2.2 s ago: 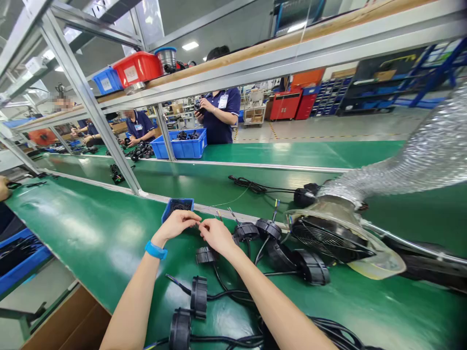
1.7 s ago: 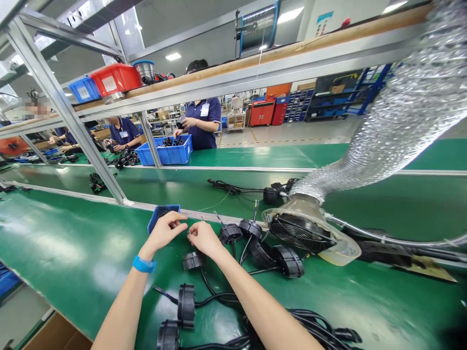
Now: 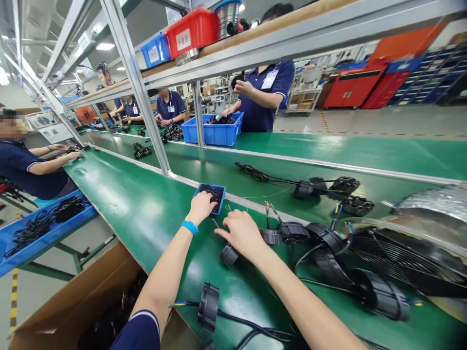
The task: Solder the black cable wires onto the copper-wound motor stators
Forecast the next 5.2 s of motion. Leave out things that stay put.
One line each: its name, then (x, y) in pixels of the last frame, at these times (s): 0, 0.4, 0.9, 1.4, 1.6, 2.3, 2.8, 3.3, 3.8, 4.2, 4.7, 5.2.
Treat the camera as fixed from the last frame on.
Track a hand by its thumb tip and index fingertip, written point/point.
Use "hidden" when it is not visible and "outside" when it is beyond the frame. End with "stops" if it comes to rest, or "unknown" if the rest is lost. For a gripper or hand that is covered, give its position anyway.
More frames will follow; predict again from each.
black round housing with cable: (229, 256) (236, 280) (251, 239) (259, 238) (259, 238) (259, 240) stops
left hand: (215, 203)/(213, 200) (214, 199)/(216, 200) (213, 195)/(216, 195) (217, 195)/(220, 195) (218, 194)/(220, 195) (236, 199)/(231, 202) (238, 202)/(233, 204) (236, 197)/(232, 202) stops
right hand: (216, 227)/(224, 230) (211, 256)/(210, 259) (231, 206)/(230, 213) (239, 204)/(241, 212) (239, 204)/(241, 213) (239, 204)/(239, 210) (238, 204)/(241, 213) stops

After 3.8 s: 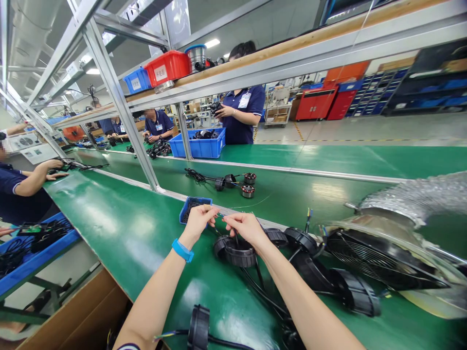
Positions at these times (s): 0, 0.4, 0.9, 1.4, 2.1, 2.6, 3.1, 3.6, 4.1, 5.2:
black round housing with cable: (241, 255) (241, 255) (240, 255) (240, 255) (240, 258) (240, 259) (241, 259) (242, 258) (244, 257) (278, 254)
left hand: (221, 209)/(219, 214) (220, 208)/(218, 213) (220, 209)/(219, 212) (221, 211)/(220, 213) (217, 208)/(217, 204) (219, 208)/(218, 203) (219, 209)/(219, 205) (222, 210)/(223, 214) (226, 215)/(224, 215) (203, 216)/(202, 214)
right hand: (221, 217)/(227, 227) (221, 217)/(226, 227) (221, 216)/(226, 227) (221, 217)/(227, 227) (219, 218)/(221, 225) (219, 219)/(221, 227) (219, 220)/(221, 226) (220, 219)/(226, 228) (222, 227)/(225, 229) (273, 219)/(285, 205)

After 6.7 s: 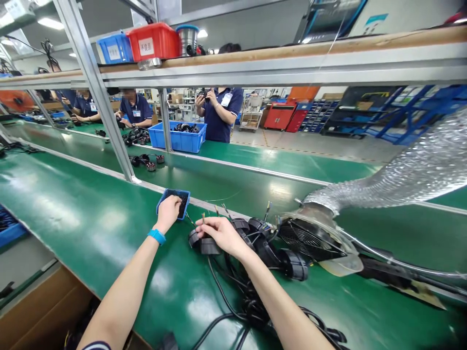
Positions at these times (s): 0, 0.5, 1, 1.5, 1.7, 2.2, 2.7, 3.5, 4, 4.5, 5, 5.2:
left hand: (178, 202)/(182, 202) (182, 197)/(186, 196) (180, 200)/(183, 197) (202, 211)/(202, 203) (201, 210)/(201, 201) (201, 211)/(201, 202) (200, 214)/(201, 206) (204, 212)/(202, 203) stops
right hand: (201, 224)/(198, 232) (203, 219)/(202, 230) (203, 220)/(202, 224) (208, 217)/(208, 223) stops

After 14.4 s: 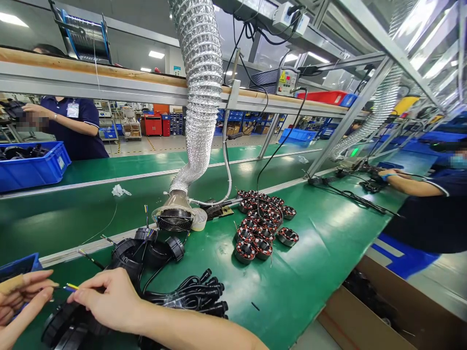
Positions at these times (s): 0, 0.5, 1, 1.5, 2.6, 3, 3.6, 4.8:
black round housing with cable: (73, 336) (72, 341) outside outside outside outside outside outside
right hand: (75, 294)/(65, 294) (73, 296)/(63, 297) (75, 295)/(63, 306) (61, 298)/(69, 308) (61, 299)/(67, 308) (59, 304)/(64, 312) (56, 309)/(62, 316) (63, 315)/(78, 297)

